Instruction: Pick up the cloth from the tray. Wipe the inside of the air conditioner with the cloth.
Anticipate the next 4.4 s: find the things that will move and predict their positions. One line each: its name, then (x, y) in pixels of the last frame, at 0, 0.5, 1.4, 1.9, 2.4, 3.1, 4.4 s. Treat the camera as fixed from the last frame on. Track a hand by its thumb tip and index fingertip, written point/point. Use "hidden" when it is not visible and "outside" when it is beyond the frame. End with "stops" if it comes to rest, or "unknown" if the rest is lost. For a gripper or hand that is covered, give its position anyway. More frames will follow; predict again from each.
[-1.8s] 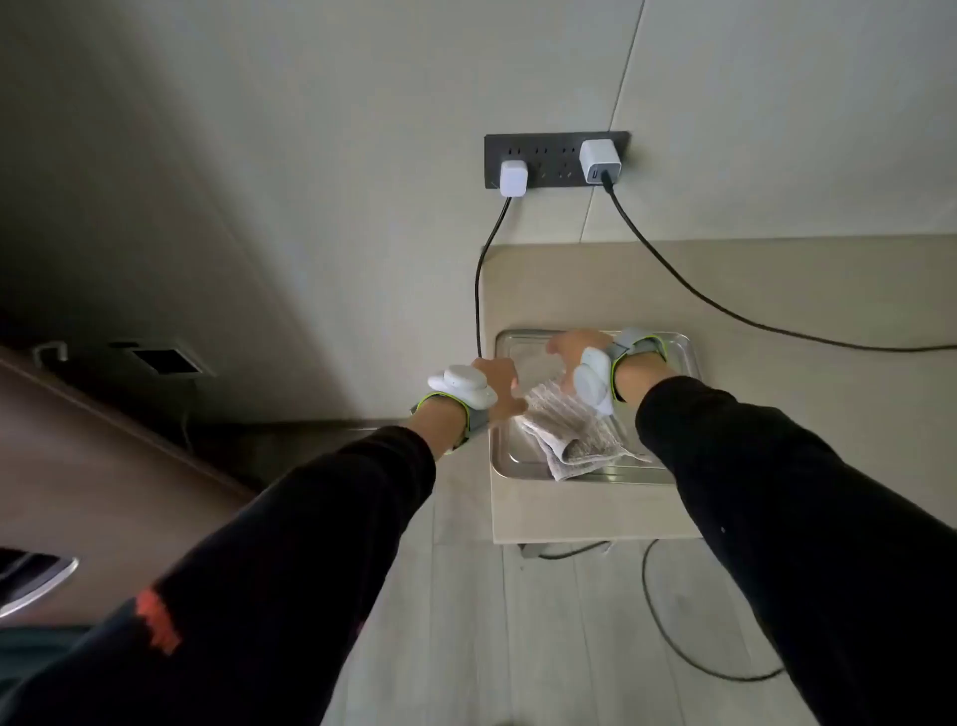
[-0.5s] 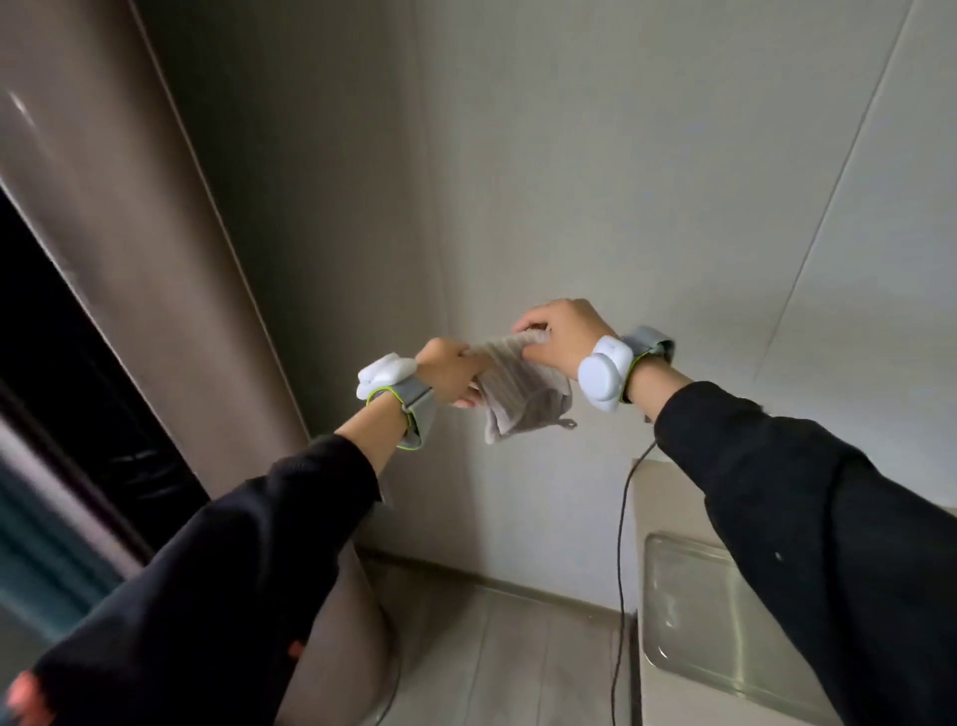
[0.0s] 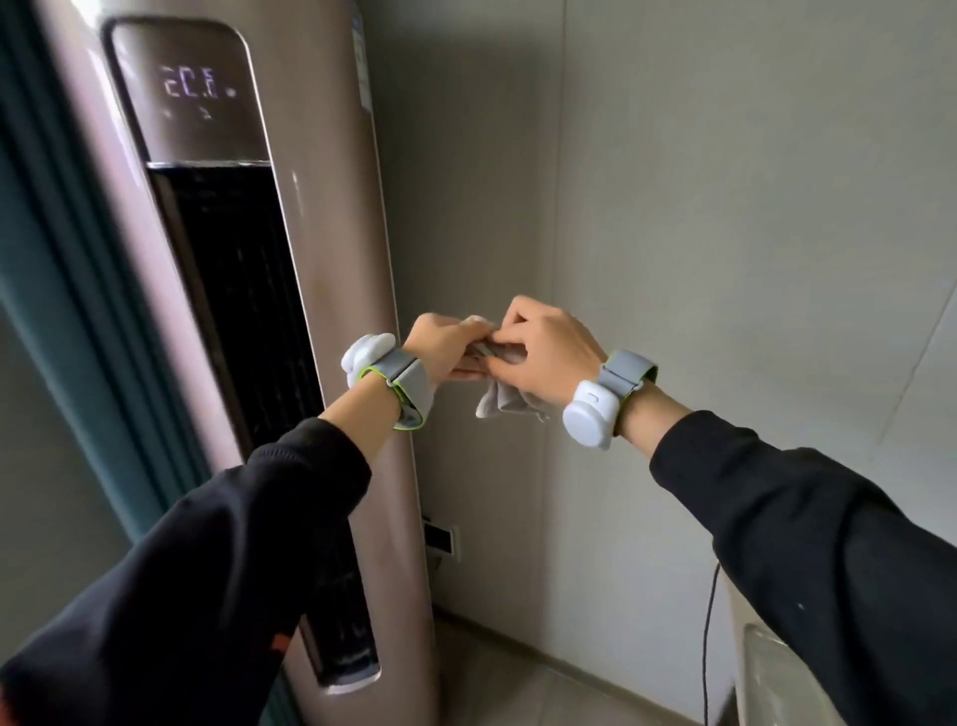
light grey cloth: (505, 377) (332, 334) (221, 245) (205, 205) (221, 194) (234, 207) (243, 228)
left hand: (494, 329)/(496, 341) (338, 300)/(335, 312) (179, 315)/(132, 194) (196, 320)/(129, 191) (193, 335)/(140, 197) (197, 332)/(143, 191) (198, 334)/(152, 195)
right hand: (484, 358)/(502, 358) (351, 342)/(340, 317) (246, 250)/(239, 243) (213, 226)/(211, 224) (195, 224)/(198, 223) (227, 250)/(230, 260) (220, 268)/(233, 273)

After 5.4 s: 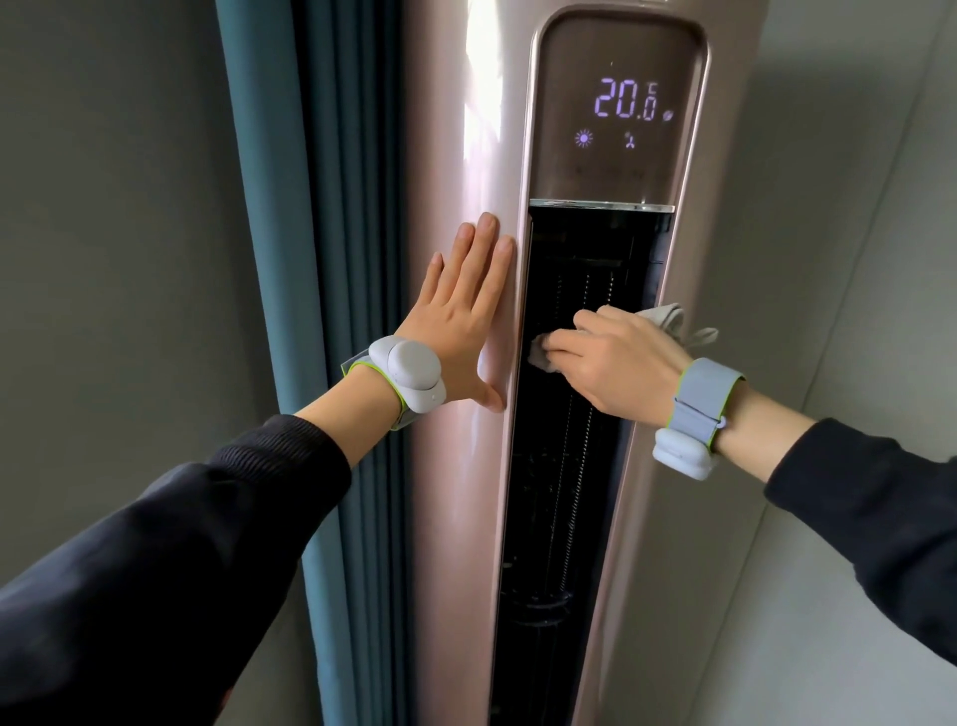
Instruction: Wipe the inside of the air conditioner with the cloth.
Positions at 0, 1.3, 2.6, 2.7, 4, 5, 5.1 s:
light grey cloth: (655, 320) (622, 373) (633, 357) (637, 335) (684, 268) (676, 295) (680, 296)
left hand: (508, 415)/(501, 237) (508, 434)/(503, 265) stops
right hand: (572, 365)/(575, 371) (535, 416)/(528, 418) (575, 414)/(576, 419) (571, 388)/(574, 395) (585, 305)/(589, 312) (593, 342)/(591, 347) (590, 342)/(587, 348)

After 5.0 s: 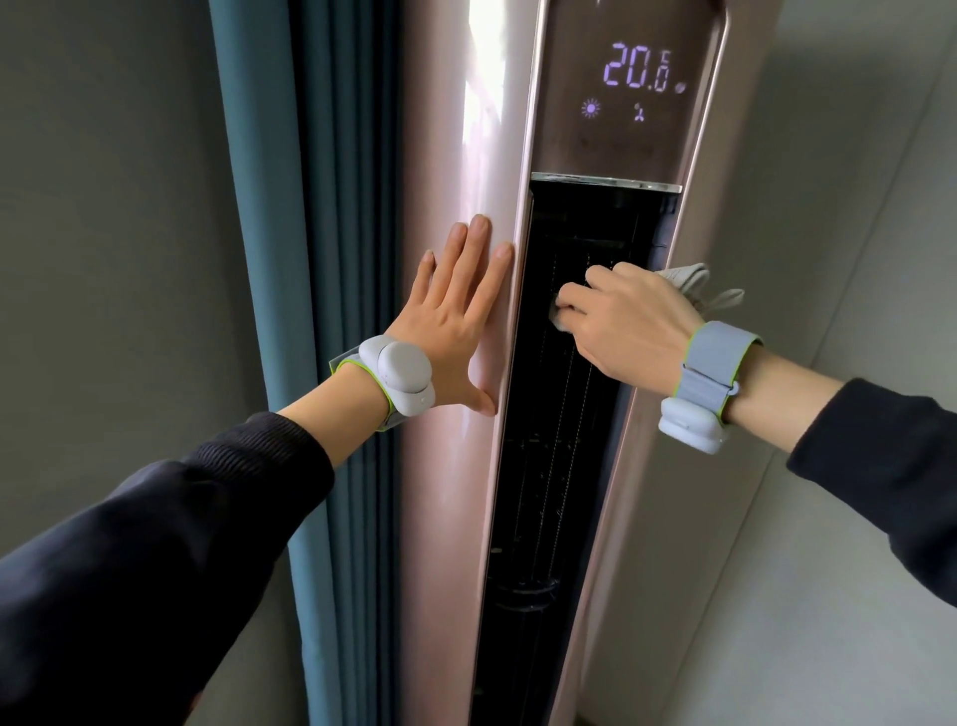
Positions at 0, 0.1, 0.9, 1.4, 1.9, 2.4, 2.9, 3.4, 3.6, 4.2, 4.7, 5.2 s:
light grey cloth: (679, 280) (683, 281) (661, 326) (681, 275) (668, 305) (671, 324) (653, 342) (633, 391) (626, 402) (651, 347) (680, 300) (755, 259)
right hand: (591, 326)/(589, 332) (588, 327)/(585, 333) (586, 369)/(582, 383) (588, 311)/(587, 323) (591, 350)/(593, 363) (593, 362)/(590, 373) (570, 381)/(567, 397) (556, 422)/(548, 427) (551, 433)/(545, 435) (578, 381)/(580, 396) (599, 336)/(600, 349) (640, 287)/(646, 295)

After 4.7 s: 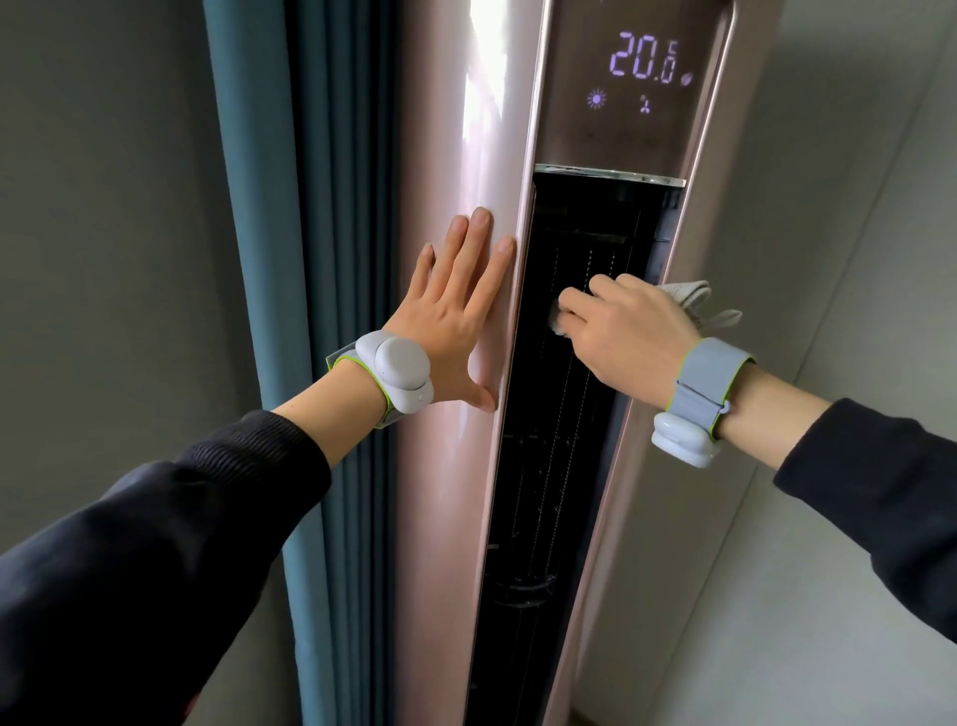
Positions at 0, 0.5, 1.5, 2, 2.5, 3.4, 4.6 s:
light grey cloth: (682, 295) (759, 254) (712, 264) (719, 273) (703, 296) (688, 338) (679, 355)
right hand: (600, 331)/(600, 344) (643, 282)/(649, 290) (611, 306)/(616, 310) (621, 312)/(620, 315) (609, 332)/(609, 341) (616, 395)/(614, 403) (607, 397)/(599, 408)

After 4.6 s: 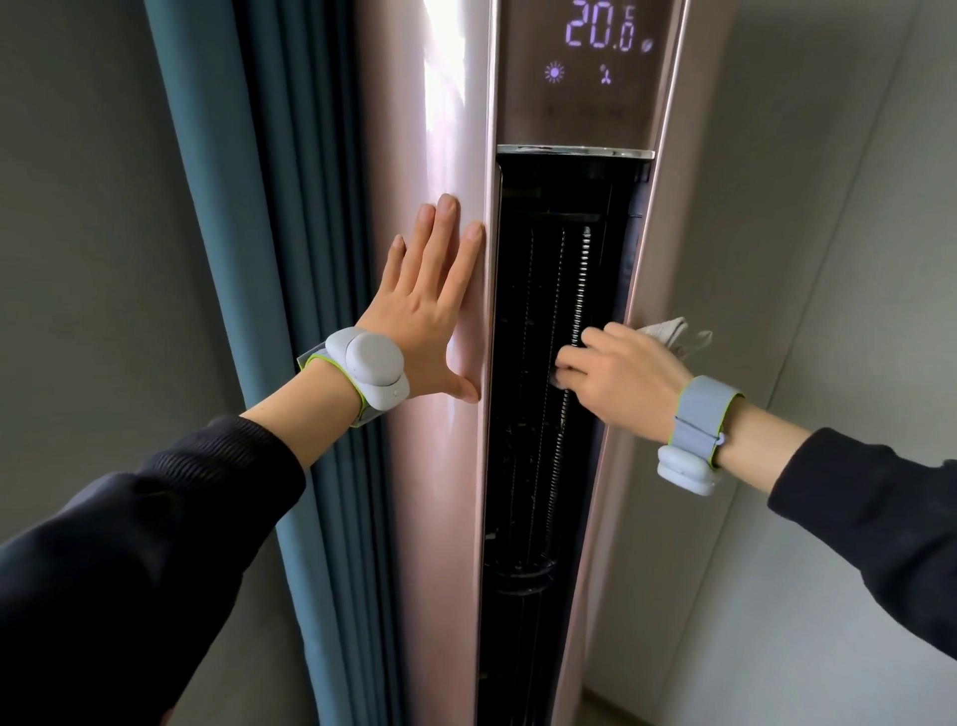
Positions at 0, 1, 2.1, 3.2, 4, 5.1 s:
light grey cloth: (661, 332) (685, 328) (583, 430) (585, 424) (575, 436) (568, 482)
left hand: (479, 403)/(469, 223) (481, 404)/(467, 230) (474, 473)/(459, 319) (464, 494)/(459, 343) stops
right hand: (592, 380)/(585, 392) (577, 371)/(570, 371) (525, 476)/(525, 483) (534, 461)/(532, 472) (524, 484)/(524, 495) (532, 526)/(536, 540)

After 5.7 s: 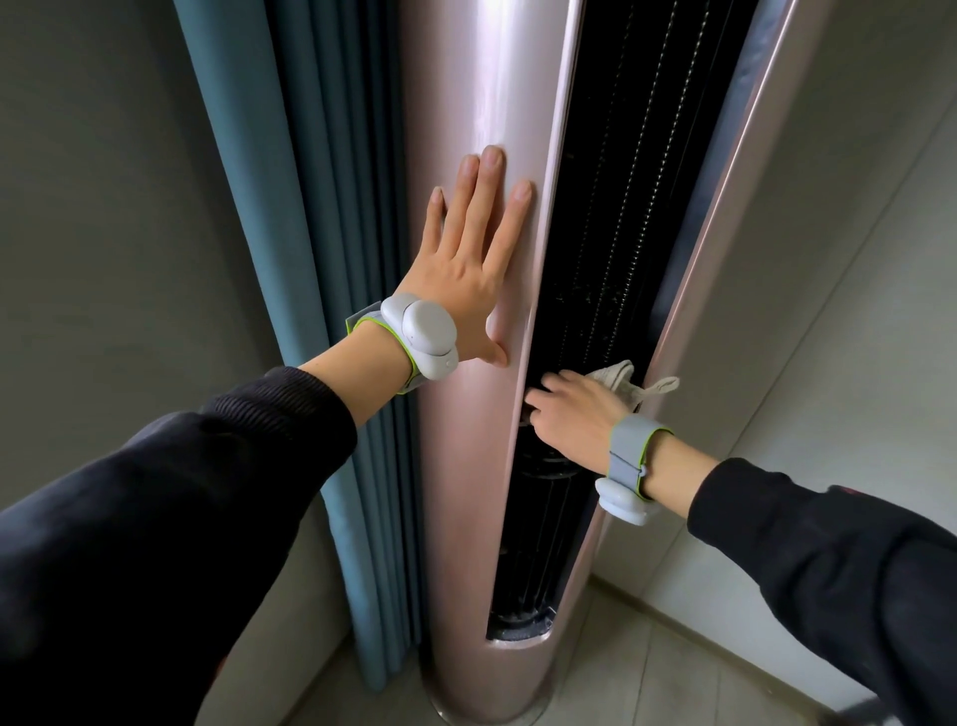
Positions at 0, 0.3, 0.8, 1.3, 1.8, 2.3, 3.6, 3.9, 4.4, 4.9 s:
light grey cloth: (610, 379) (614, 379) (695, 305) (695, 277) (691, 287) (674, 319) (657, 337) (658, 345) (644, 380) (642, 390)
right hand: (575, 438)/(572, 441) (557, 414)/(554, 424) (619, 337)/(615, 345) (611, 293)/(608, 313) (618, 306)/(619, 341) (628, 363)/(623, 383) (602, 376)/(599, 386) (589, 386)/(587, 393) (593, 421)/(593, 427) (600, 431)/(595, 437)

